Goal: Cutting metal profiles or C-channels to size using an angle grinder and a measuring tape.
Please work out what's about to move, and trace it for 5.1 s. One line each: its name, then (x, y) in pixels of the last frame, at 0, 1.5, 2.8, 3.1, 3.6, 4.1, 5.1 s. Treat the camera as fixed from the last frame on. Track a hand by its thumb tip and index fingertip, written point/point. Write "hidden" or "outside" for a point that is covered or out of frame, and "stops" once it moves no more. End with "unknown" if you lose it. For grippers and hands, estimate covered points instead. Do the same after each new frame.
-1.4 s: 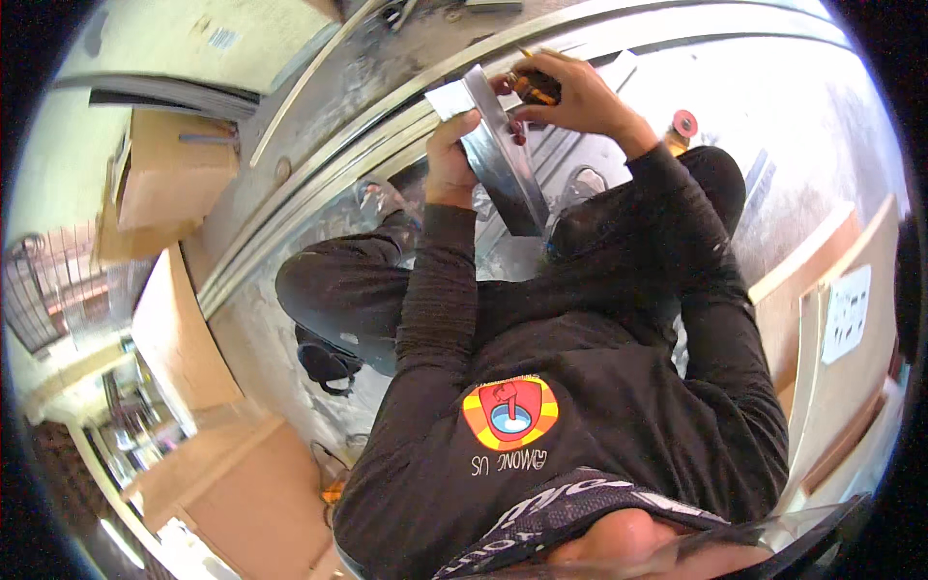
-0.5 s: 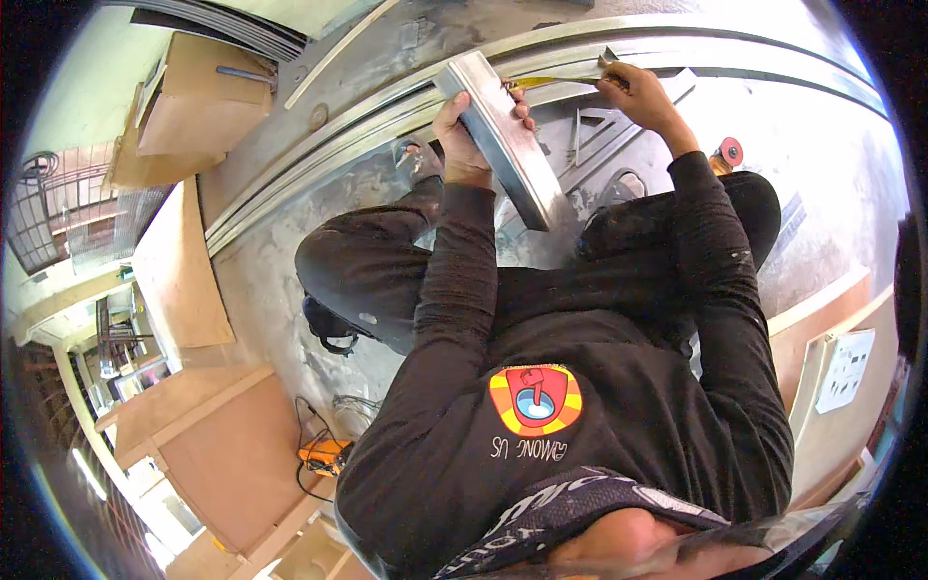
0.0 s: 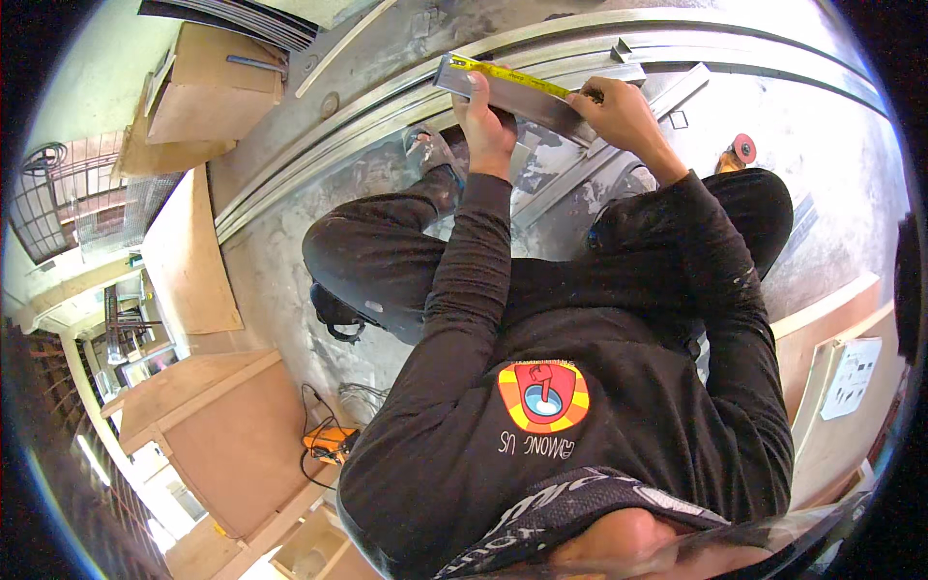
short rectangular metal tube: (516, 101) (486, 95) (569, 75) stops
orange and black tape measure: (600, 96) (639, 91) (778, 182) stops
yellow pencil: hidden hidden (730, 143) (688, 119) (668, 122) stops
left hand: (469, 72)/(481, 63) (398, 84)/(428, 72) (473, 36)/(513, 34) (468, 39)/(512, 33) (467, 40)/(509, 35) stops
right hand: (571, 97)/(587, 100) (610, 88)/(633, 79) (712, 137)/(722, 112) (670, 116)/(668, 104) (650, 115)/(659, 107) stops

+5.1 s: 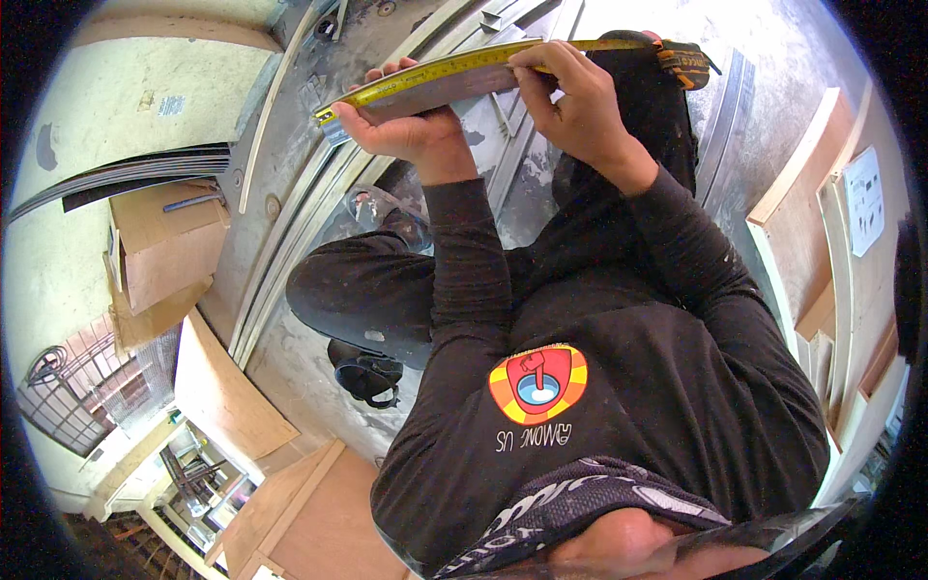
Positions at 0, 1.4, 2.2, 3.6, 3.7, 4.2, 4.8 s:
short rectangular metal tube: (432, 87) (420, 79) (422, 72) (404, 74) stops
orange and black tape measure: (683, 65) (663, 31) (639, 60) (681, 85) stops
left hand: (326, 112)/(360, 86) (379, 72)/(399, 47) (442, 41)/(404, 32) (448, 48)/(414, 35) stops
right hand: (519, 75)/(518, 60) (520, 42)/(542, 37) (610, 56)/(613, 50) (519, 66)/(513, 52) (521, 65)/(520, 49) (508, 74)/(517, 64) (506, 74)/(505, 57)

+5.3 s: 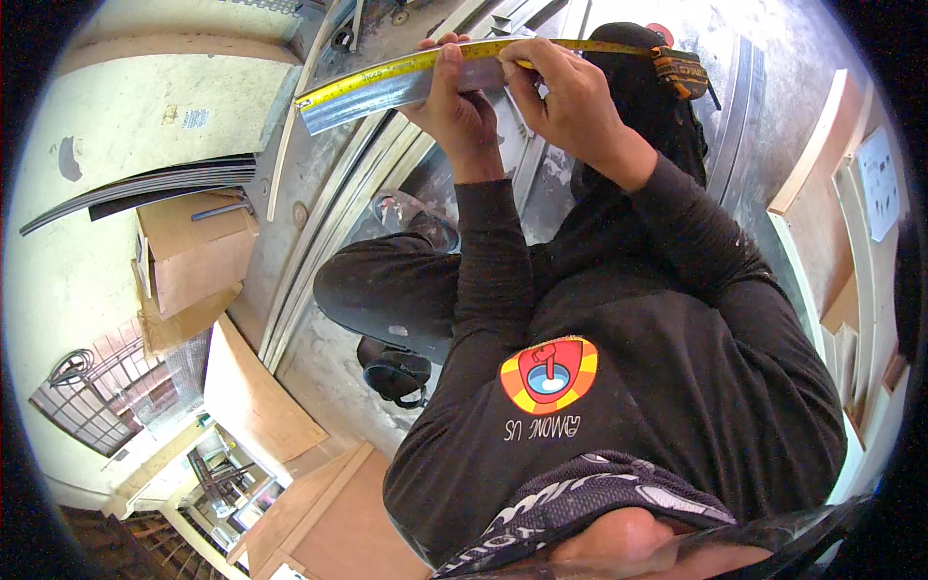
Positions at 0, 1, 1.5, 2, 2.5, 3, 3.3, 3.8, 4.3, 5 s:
short rectangular metal tube: (415, 83) (412, 83) (413, 84) (414, 84) (413, 86) (422, 81) (418, 78) (375, 116) (396, 124) (443, 66)
orange and black tape measure: (682, 72) (682, 76) (681, 76) (680, 76) (679, 80) (671, 75) (699, 55) (644, 165) hidden hidden
left hand: (454, 49)/(428, 41) (454, 49)/(425, 43) (454, 49)/(426, 44) (455, 49)/(426, 45) (454, 51)/(421, 46) (455, 47)/(424, 45) (442, 60)/(426, 46) (332, 134)/(353, 102) (361, 138)/(370, 144) (388, 143)/(418, 88)
right hand: (506, 69)/(517, 59) (513, 72)/(518, 59) (508, 69)/(516, 57) (506, 70)/(517, 58) (539, 84)/(534, 78) (644, 75)/(653, 41) (671, 48)/(685, 36) (637, 154)/(646, 155) (692, 83)/(690, 86) outside/(465, 19)

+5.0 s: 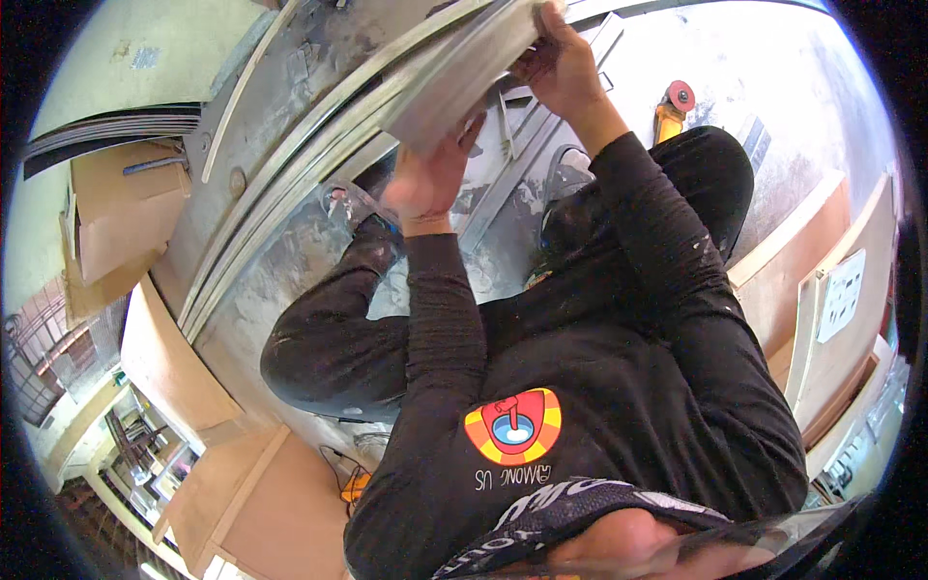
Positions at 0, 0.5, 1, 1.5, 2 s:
short rectangular metal tube: (464, 70) (489, 99) (490, 81) (429, 91) (430, 92)
left hand: (375, 162)/(420, 84) (499, 174)/(514, 120) (513, 164)/(515, 101) (444, 131)/(461, 91) (415, 99)/(430, 70)
right hand: (547, 7)/(507, 18) (829, 226)/(820, 146) (827, 357)/(845, 329) (849, 296)/(860, 302) (775, 130)/(783, 121)

